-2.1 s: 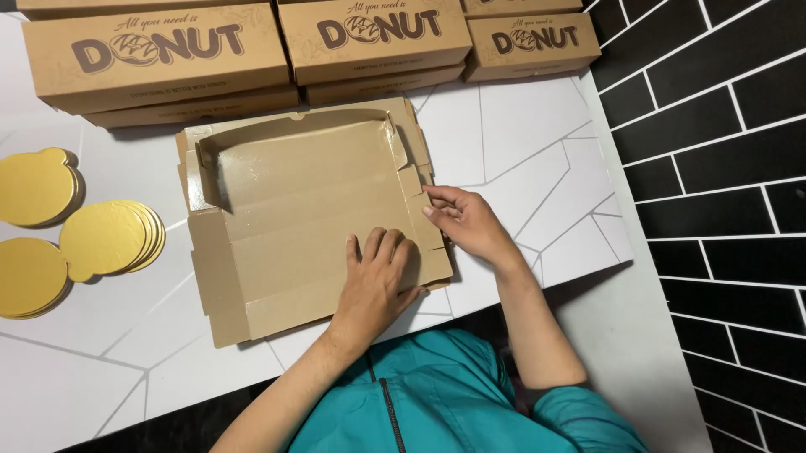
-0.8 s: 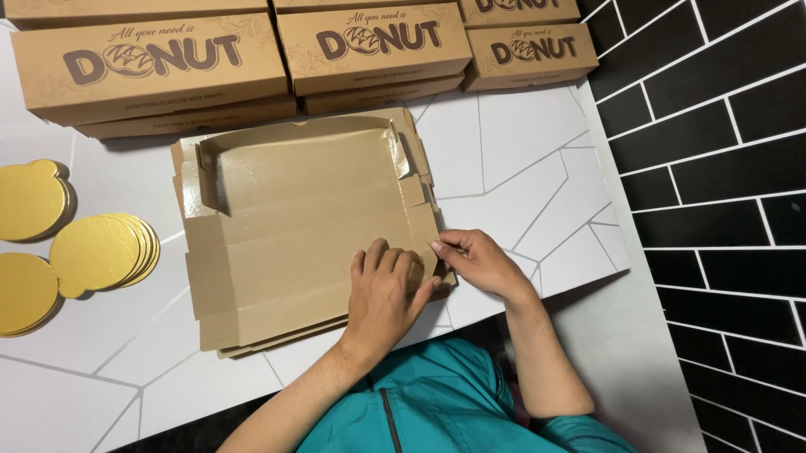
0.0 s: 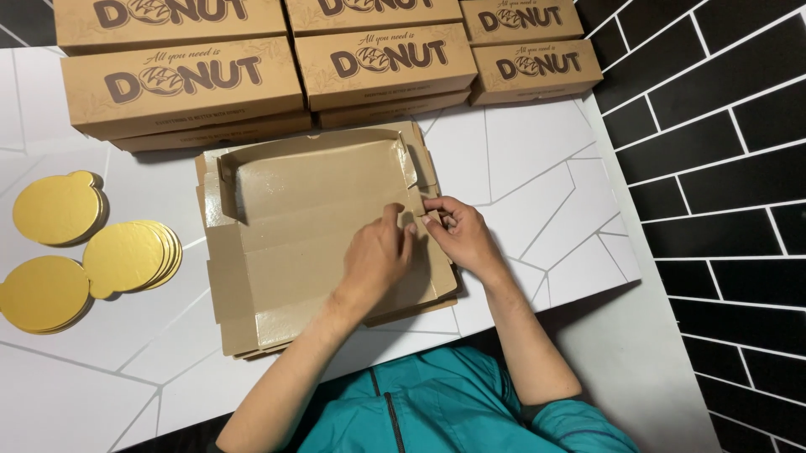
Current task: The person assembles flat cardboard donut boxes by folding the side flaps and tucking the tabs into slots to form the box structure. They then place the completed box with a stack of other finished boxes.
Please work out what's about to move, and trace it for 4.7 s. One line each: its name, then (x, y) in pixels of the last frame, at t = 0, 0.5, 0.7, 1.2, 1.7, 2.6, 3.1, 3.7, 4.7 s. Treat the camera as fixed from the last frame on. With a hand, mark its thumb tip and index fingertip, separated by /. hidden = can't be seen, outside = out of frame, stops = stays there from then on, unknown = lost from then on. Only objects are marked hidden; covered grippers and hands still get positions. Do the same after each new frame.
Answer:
left hand: (409, 226)/(397, 213) (424, 220)/(408, 213) (461, 304)/(425, 249) (443, 269)/(423, 272) (431, 251)/(425, 259) (429, 256)/(426, 258) (428, 256)/(428, 257) (432, 264)/(430, 260) (434, 263)/(428, 257)
right hand: (427, 220)/(420, 202) (442, 233)/(436, 213) (444, 234)/(437, 219) (450, 258)/(443, 251) (439, 263)/(433, 254) (440, 254)/(430, 259) (440, 255)/(432, 259) (434, 257)/(432, 256) (438, 266)/(433, 255)

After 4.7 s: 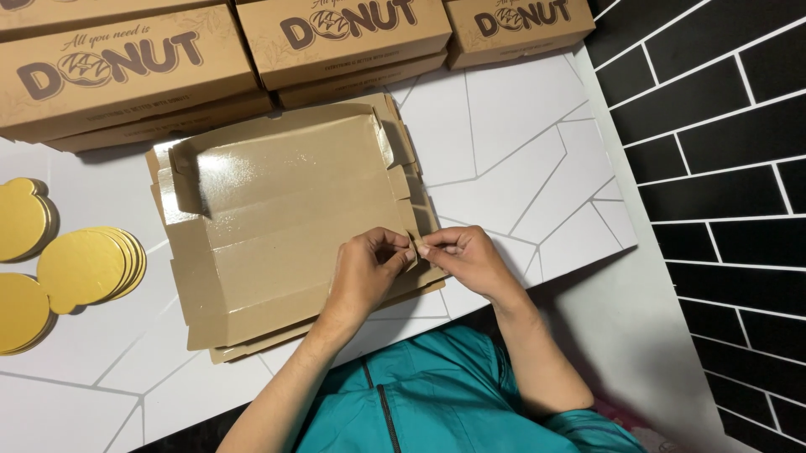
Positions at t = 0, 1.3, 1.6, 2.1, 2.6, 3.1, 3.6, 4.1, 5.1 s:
right hand: (421, 253)/(415, 242) (418, 252)/(412, 246) (418, 251)/(415, 245) (417, 249)/(414, 243) (418, 242)/(411, 242) (405, 259)/(417, 232) (407, 253)/(416, 254) (405, 254)/(414, 252) (421, 251)/(419, 227)

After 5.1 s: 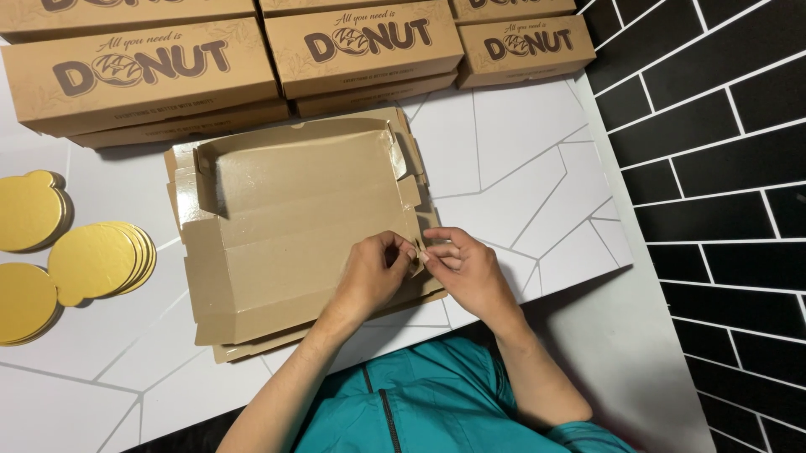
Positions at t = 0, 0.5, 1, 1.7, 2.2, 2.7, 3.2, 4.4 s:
left hand: (410, 251)/(411, 255) (416, 260)/(419, 255) (412, 263)/(414, 263) (426, 279)/(423, 266) (349, 271)/(349, 250) (192, 300)/(169, 273) (205, 311)/(212, 306) (222, 306)/(244, 325)
right hand: (427, 259)/(426, 236) (424, 254)/(419, 248) (420, 257)/(419, 250) (420, 260)/(410, 256) (421, 256)/(434, 225) (231, 357)/(224, 312) (215, 329)/(227, 320) (234, 322)/(225, 308)

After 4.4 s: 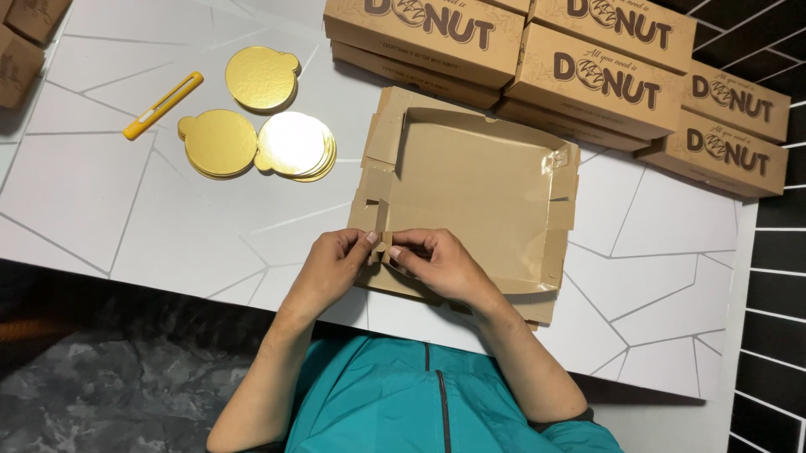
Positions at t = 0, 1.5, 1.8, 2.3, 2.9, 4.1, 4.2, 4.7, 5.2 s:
left hand: (372, 234)/(376, 259) (378, 248)/(378, 248) (384, 247)/(376, 251) (385, 246)/(383, 251) (382, 245)/(386, 250) (382, 248)/(385, 253) (384, 248)/(386, 251) (391, 247)/(389, 249) (400, 250)/(392, 253)
right hand: (389, 253)/(378, 238) (391, 254)/(383, 236) (390, 258)/(385, 241) (394, 251)/(384, 239) (394, 249)/(381, 238) (391, 258)/(382, 240) (394, 254)/(384, 240) (399, 258)/(393, 243) (397, 251)/(397, 244)

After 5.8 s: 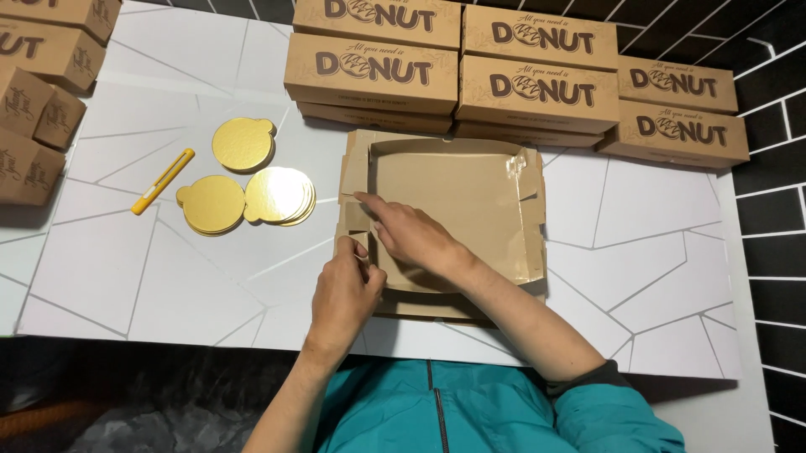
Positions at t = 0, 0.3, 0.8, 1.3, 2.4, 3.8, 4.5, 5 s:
brown cardboard donut box: (446, 214) (445, 214) (449, 216) (449, 214) (452, 220) (468, 239) stops
left hand: (368, 269)/(363, 260) (371, 273)/(362, 245) (373, 250)/(367, 234) (368, 237)/(368, 219) (375, 254)/(368, 242) (367, 239)/(372, 239) stops
right hand: (380, 227)/(357, 198) (370, 221)/(348, 201) (370, 206)/(368, 205) (374, 208)/(367, 197) (373, 248)/(377, 230) (384, 252)/(382, 236) (409, 271)/(390, 252) (384, 262)/(391, 253)

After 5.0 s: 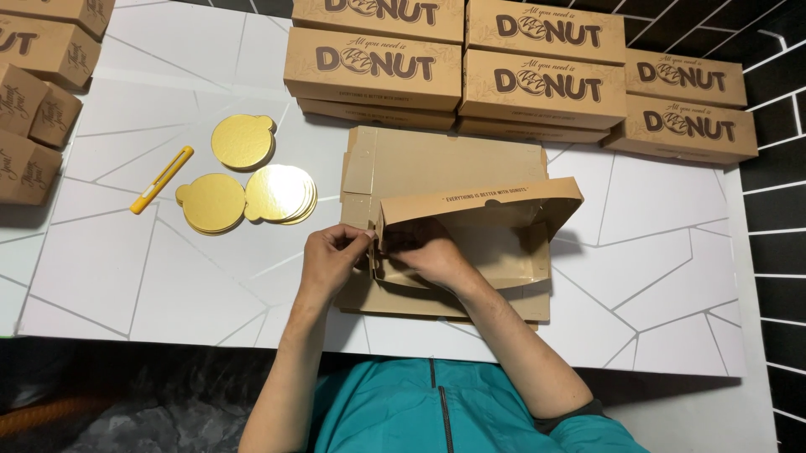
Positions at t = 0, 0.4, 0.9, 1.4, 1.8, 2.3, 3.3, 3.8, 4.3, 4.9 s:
left hand: (370, 237)/(371, 237) (367, 236)/(369, 234) (374, 237)/(374, 238) (373, 235)/(372, 230) (369, 236)/(371, 235) (369, 239)/(373, 240) (370, 240)/(371, 237) (368, 240)/(372, 241) (372, 241)/(376, 246) (384, 261)/(371, 225)
right hand: (387, 260)/(394, 251) (397, 271)/(400, 257) (374, 254)/(388, 244) (375, 251)/(393, 245) (371, 249)/(386, 247) (394, 260)/(409, 265) (382, 260)/(401, 256) (377, 255)/(395, 260) (388, 262)/(410, 261) (405, 254)/(413, 258)

